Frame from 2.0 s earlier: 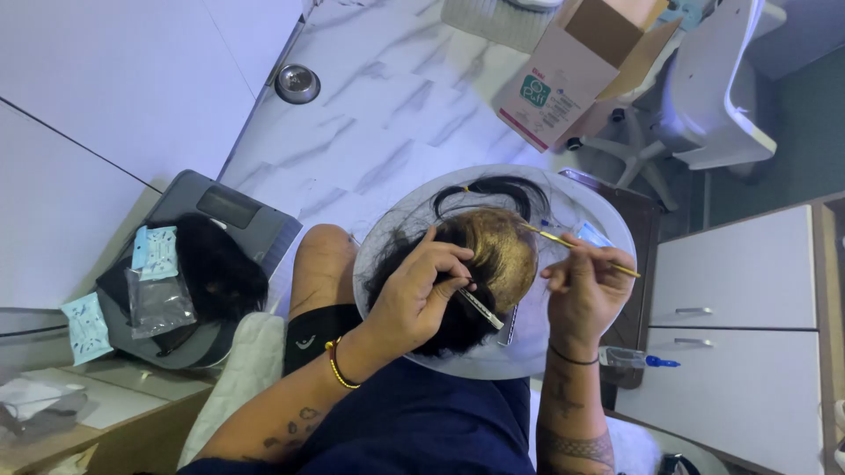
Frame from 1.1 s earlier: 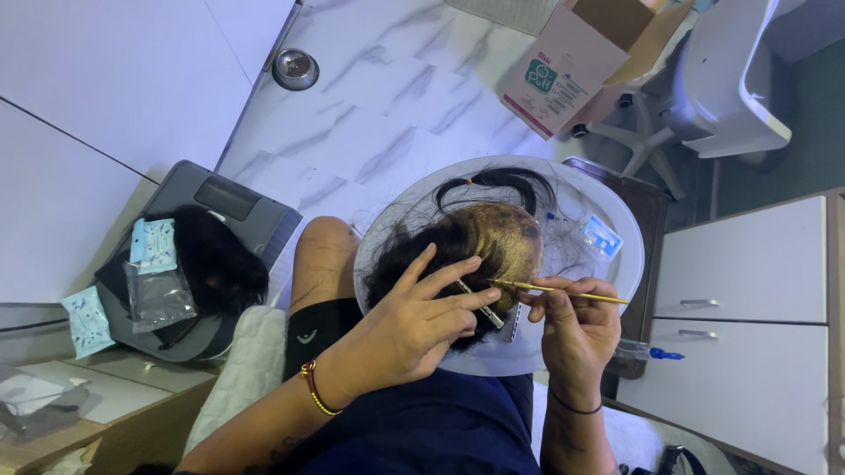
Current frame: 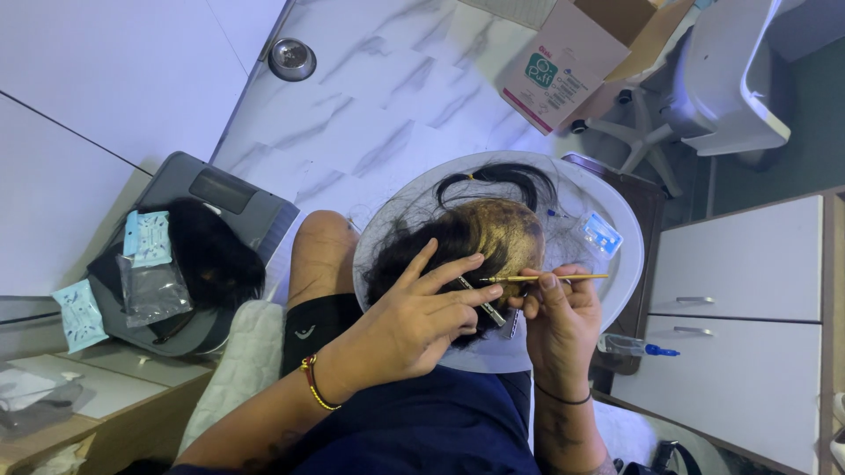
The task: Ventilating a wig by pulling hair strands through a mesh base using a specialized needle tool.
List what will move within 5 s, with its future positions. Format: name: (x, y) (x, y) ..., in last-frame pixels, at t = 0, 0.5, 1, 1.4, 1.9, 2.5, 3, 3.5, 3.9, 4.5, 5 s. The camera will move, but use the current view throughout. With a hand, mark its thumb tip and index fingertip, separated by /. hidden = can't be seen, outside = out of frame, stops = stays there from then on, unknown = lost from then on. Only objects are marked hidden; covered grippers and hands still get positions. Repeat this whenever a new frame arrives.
gold ventilating needle: (547, 277) (552, 279) (553, 276) (556, 289) (569, 276) (565, 270) (574, 250) (607, 239) (568, 290) (569, 297) (544, 282)
left hand: (465, 324)/(468, 327) (472, 278)/(469, 278) (475, 271)/(475, 275) (480, 275)/(477, 275) (480, 269)/(478, 271) (487, 275)/(486, 279) (479, 284)/(475, 289) (484, 322)/(493, 318) (477, 325)/(482, 328) stops
right hand: (548, 279)/(559, 276) (545, 281)/(559, 274) (549, 280)/(566, 272) (548, 291)/(566, 285) (560, 275)/(579, 273) (560, 269)/(575, 269) (564, 249)/(577, 253) (604, 233)/(609, 242) (559, 295)/(578, 289) (556, 299)/(574, 300) (541, 283)/(551, 279)

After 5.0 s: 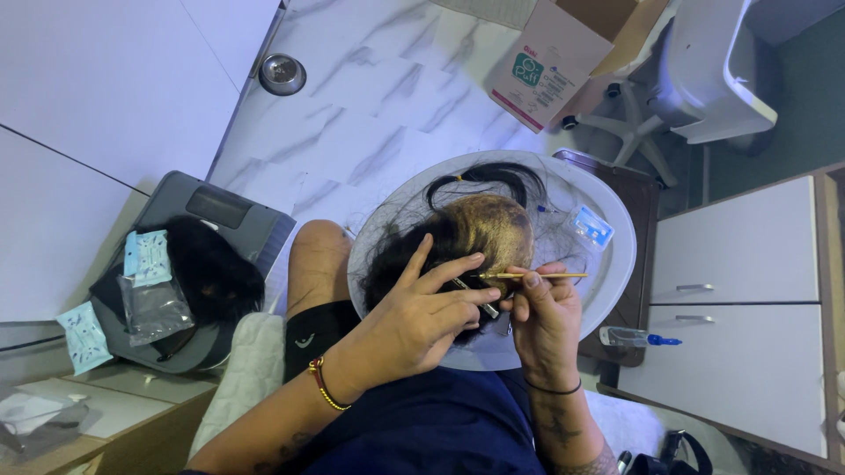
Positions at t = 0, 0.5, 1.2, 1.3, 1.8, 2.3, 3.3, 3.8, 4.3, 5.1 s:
gold ventilating needle: (535, 276) (539, 270) (543, 278) (547, 281) (552, 286) (591, 238) (557, 282) (540, 272) (541, 269) (546, 268)
left hand: (467, 320)/(476, 321) (466, 273)/(462, 268) (472, 270)/(469, 273) (471, 267)/(468, 270) (473, 266)/(470, 268) (476, 266)/(476, 267) (467, 312)/(466, 315) (464, 312)/(467, 315) (464, 281)/(457, 277) (460, 259)/(454, 259)
right hand: (532, 277)/(541, 273) (538, 269)/(548, 263) (540, 278)/(556, 272) (543, 281)/(558, 277) (551, 283)/(566, 284) (578, 231)/(596, 237) (543, 284)/(565, 282) (540, 271)/(549, 271) (535, 274)/(550, 264) (542, 272)/(560, 263)

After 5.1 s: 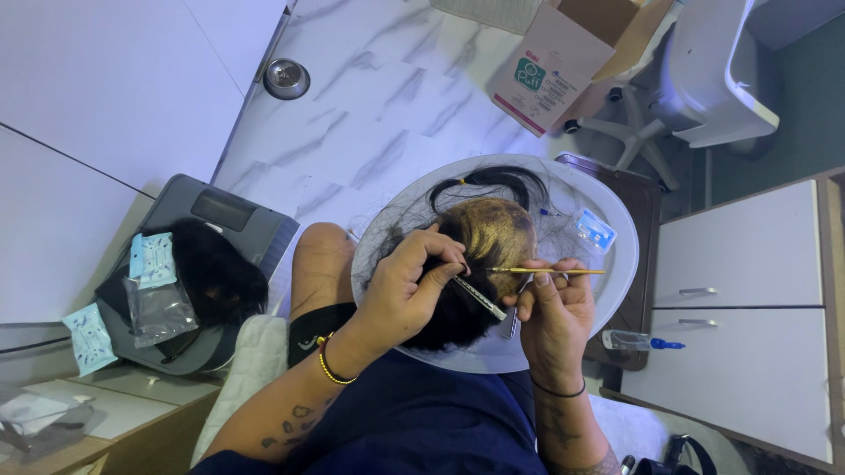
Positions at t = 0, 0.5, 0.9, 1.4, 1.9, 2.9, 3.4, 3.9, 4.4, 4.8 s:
gold ventilating needle: (547, 270) (555, 280) (580, 222) (559, 276) (557, 280) (545, 268) (544, 266) (547, 265) (557, 264) (592, 224)
left hand: (461, 262)/(455, 262) (467, 264)/(462, 266) (470, 272)/(467, 272) (461, 313)/(463, 320) (459, 312)/(462, 318) (463, 275)/(454, 272) (457, 258)/(452, 260) (466, 260)/(461, 262) (465, 261)/(461, 262) (478, 300)/(474, 303)
right hand: (543, 275)/(561, 266) (552, 280)/(569, 278) (576, 217)/(588, 220) (548, 282)/(567, 275) (544, 284)/(565, 282) (537, 271)/(551, 263) (538, 269)/(554, 260) (545, 267)/(563, 262) (548, 264)/(566, 261) (593, 221)/(600, 223)

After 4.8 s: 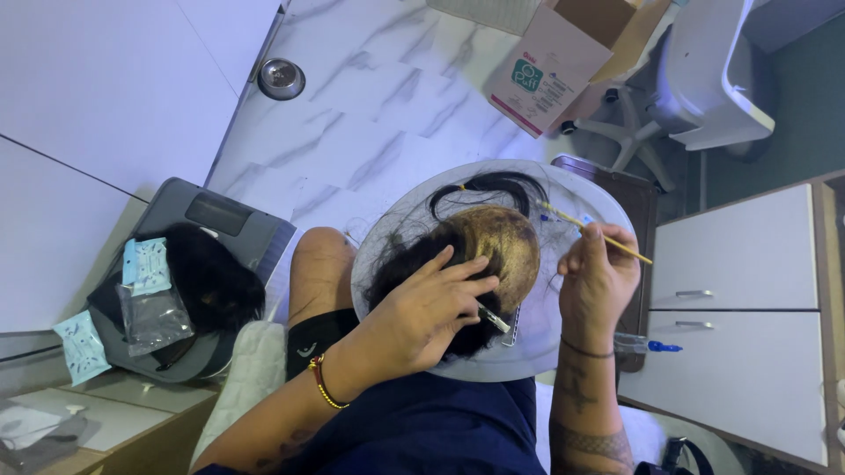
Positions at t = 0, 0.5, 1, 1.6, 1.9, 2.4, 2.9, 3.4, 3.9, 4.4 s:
gold ventilating needle: (595, 232) (561, 289) (561, 295) (543, 282) (546, 281) (545, 280) (546, 277) (550, 277) (560, 282) (594, 232)
left hand: (483, 314)/(479, 318) (455, 320)/(459, 326) (453, 319)/(455, 327) (467, 318)/(459, 316) (458, 269)/(452, 266) (462, 281)/(453, 278) (460, 274)/(455, 276) (469, 275)/(463, 278) (468, 277)/(463, 278) (481, 335)/(474, 332)
right hand: (597, 229)/(603, 231) (551, 294)/(569, 290) (546, 296)/(569, 294) (539, 282)/(552, 277) (544, 280)/(554, 275) (542, 280)/(551, 275) (545, 277)/(558, 270) (554, 279)/(567, 274) (553, 280)/(568, 279) (590, 224)/(598, 234)

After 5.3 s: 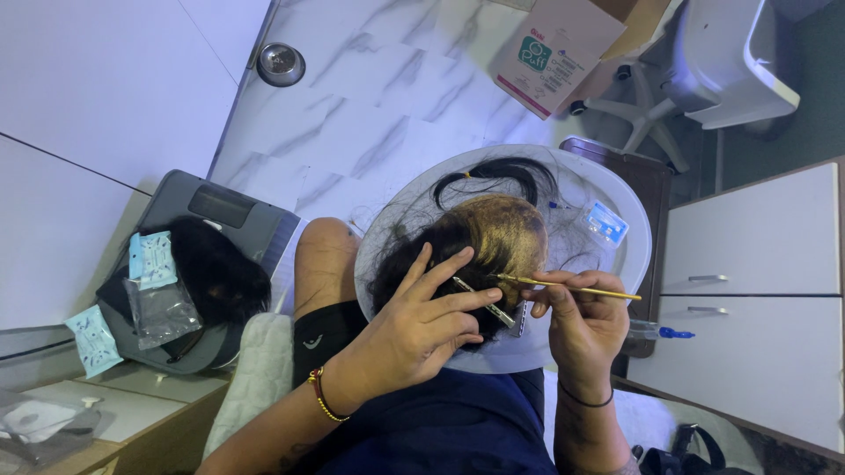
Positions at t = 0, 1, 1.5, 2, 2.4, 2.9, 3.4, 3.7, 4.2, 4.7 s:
gold ventilating needle: (570, 286) (555, 276) (552, 274) (559, 278) (571, 294) (583, 266) (584, 218) (618, 211) (576, 290) (572, 294)
left hand: (478, 335)/(474, 333) (471, 288)/(464, 284) (467, 268)/(464, 273) (480, 277)/(476, 281) (480, 274)/(474, 276) (482, 271)/(475, 273) (481, 272)/(472, 274) (474, 264)/(465, 262) (498, 319)/(487, 317) (499, 319)/(488, 321)
right hand: (557, 289)/(577, 287) (549, 276)/(563, 267) (551, 273)/(564, 266) (557, 276)/(570, 273) (567, 286)/(576, 288) (573, 261)/(586, 263) (571, 211)/(586, 217) (614, 201)/(621, 213) (574, 289)/(582, 286) (556, 295)/(577, 291)

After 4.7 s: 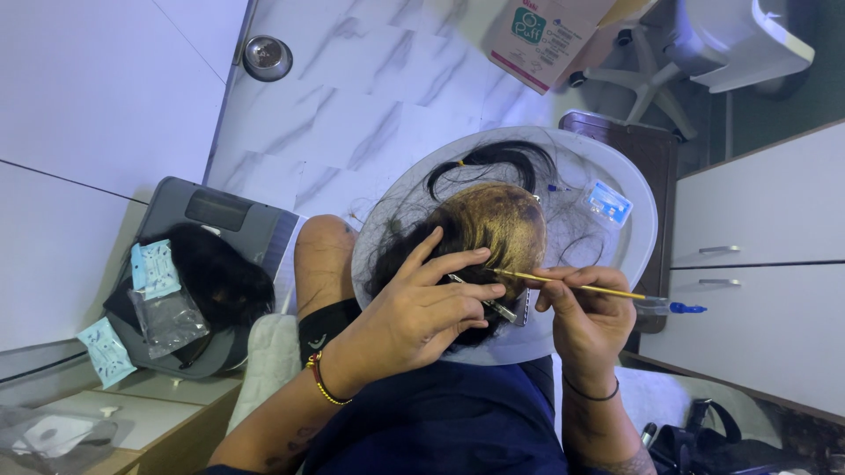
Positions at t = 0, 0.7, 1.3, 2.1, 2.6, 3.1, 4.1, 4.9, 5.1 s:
gold ventilating needle: (570, 284) (550, 264) (554, 265) (560, 259) (567, 277) (569, 234) (653, 261) (497, 352) (500, 363)
left hand: (492, 318)/(481, 321) (488, 317)/(478, 317) (464, 262)/(454, 257) (471, 264)/(466, 266) (470, 263)/(465, 265) (469, 263)/(464, 265) (431, 200)/(432, 200) (445, 397)/(445, 393) (447, 389)/(450, 391)
right hand: (554, 285)/(576, 280) (546, 264)/(556, 261) (545, 266)/(558, 257) (558, 261)/(574, 253) (560, 274)/(575, 272) (552, 232)/(570, 229) (664, 255)/(651, 266) (460, 378)/(457, 357) (463, 387)/(458, 385)

